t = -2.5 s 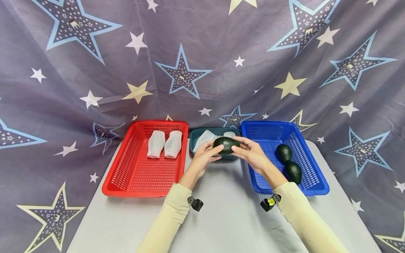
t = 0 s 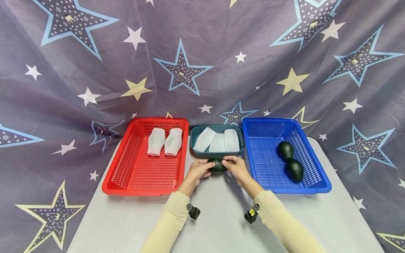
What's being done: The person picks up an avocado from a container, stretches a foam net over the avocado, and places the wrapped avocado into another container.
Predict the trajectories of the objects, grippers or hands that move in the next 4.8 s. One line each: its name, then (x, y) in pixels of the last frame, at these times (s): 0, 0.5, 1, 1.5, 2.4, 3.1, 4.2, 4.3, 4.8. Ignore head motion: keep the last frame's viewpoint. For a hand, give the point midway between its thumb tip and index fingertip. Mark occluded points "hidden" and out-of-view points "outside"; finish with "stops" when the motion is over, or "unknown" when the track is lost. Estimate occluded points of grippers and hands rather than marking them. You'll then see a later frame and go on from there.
white foam net sleeve: (232, 141) (232, 141) (232, 141) (232, 141) (228, 138) (227, 138) (225, 136) (225, 134) (223, 131)
right hand: (218, 159) (217, 162) (218, 161) (218, 158) (225, 135) (225, 141) (227, 137) (227, 135) (229, 132)

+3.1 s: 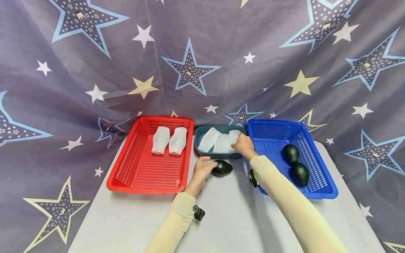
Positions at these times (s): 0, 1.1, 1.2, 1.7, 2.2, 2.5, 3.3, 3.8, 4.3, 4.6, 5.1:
white foam net sleeve: (234, 140) (232, 137) (233, 135) (230, 132) (231, 144) (229, 152) (224, 157) (226, 149) (217, 150) (223, 156) (230, 162)
left hand: (209, 161) (211, 164) (211, 164) (211, 165) (210, 162) (207, 145) (212, 152) (214, 153) (216, 156) (219, 159) (219, 157)
right hand: (230, 141) (232, 138) (232, 135) (235, 133) (238, 143) (236, 148) (230, 156) (231, 153) (224, 155) stops

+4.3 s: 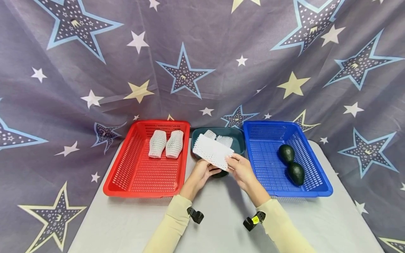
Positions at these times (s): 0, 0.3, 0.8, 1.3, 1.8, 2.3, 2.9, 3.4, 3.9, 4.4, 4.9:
white foam net sleeve: (213, 152) (219, 157) (226, 163) (218, 162) (218, 162) (229, 163) (229, 163) (222, 164) (213, 166) stops
left hand: (212, 158) (215, 160) (215, 158) (216, 160) (214, 157) (216, 156) (215, 155) (209, 160) (200, 166) stops

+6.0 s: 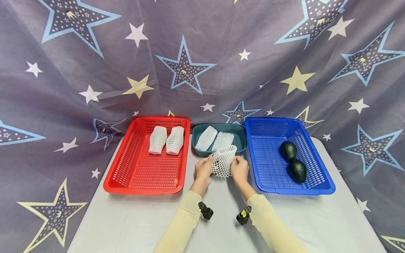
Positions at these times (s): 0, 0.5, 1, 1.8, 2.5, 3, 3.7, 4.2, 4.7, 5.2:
dark green avocado: (221, 167) (220, 167) (222, 167) (221, 167) (222, 166) (222, 162) (222, 148) (222, 147) (219, 146) (216, 147)
white foam net sleeve: (222, 162) (221, 164) (223, 165) (222, 164) (222, 164) (222, 162) (221, 148) (222, 147) (218, 146) (216, 147)
left hand: (207, 157) (206, 158) (208, 161) (207, 161) (208, 163) (213, 161) (210, 150) stops
right hand: (227, 159) (226, 162) (227, 163) (226, 162) (221, 166) (220, 163) (220, 152) stops

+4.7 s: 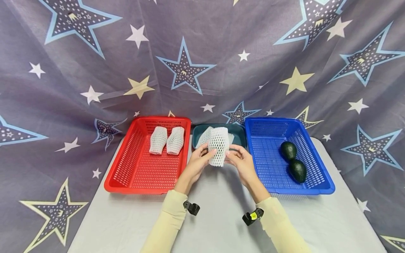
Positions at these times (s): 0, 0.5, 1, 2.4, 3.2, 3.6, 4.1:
dark green avocado: (218, 146) (216, 147) (213, 146) (153, 128) (142, 129) (145, 132) (146, 134)
white foam net sleeve: (218, 146) (216, 147) (213, 146) (153, 127) (143, 128) (145, 131) (146, 132)
left hand: (209, 147) (210, 149) (208, 147) (149, 127) (137, 133) (140, 136) (140, 137)
right hand: (222, 149) (220, 150) (217, 149) (176, 169) stops

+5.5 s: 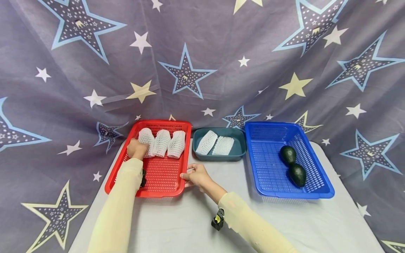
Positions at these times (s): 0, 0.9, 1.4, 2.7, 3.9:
left hand: (138, 144) (188, 133) (236, 156) (249, 172) (250, 173)
right hand: (177, 172) (212, 142) (258, 137) (285, 170) (280, 167)

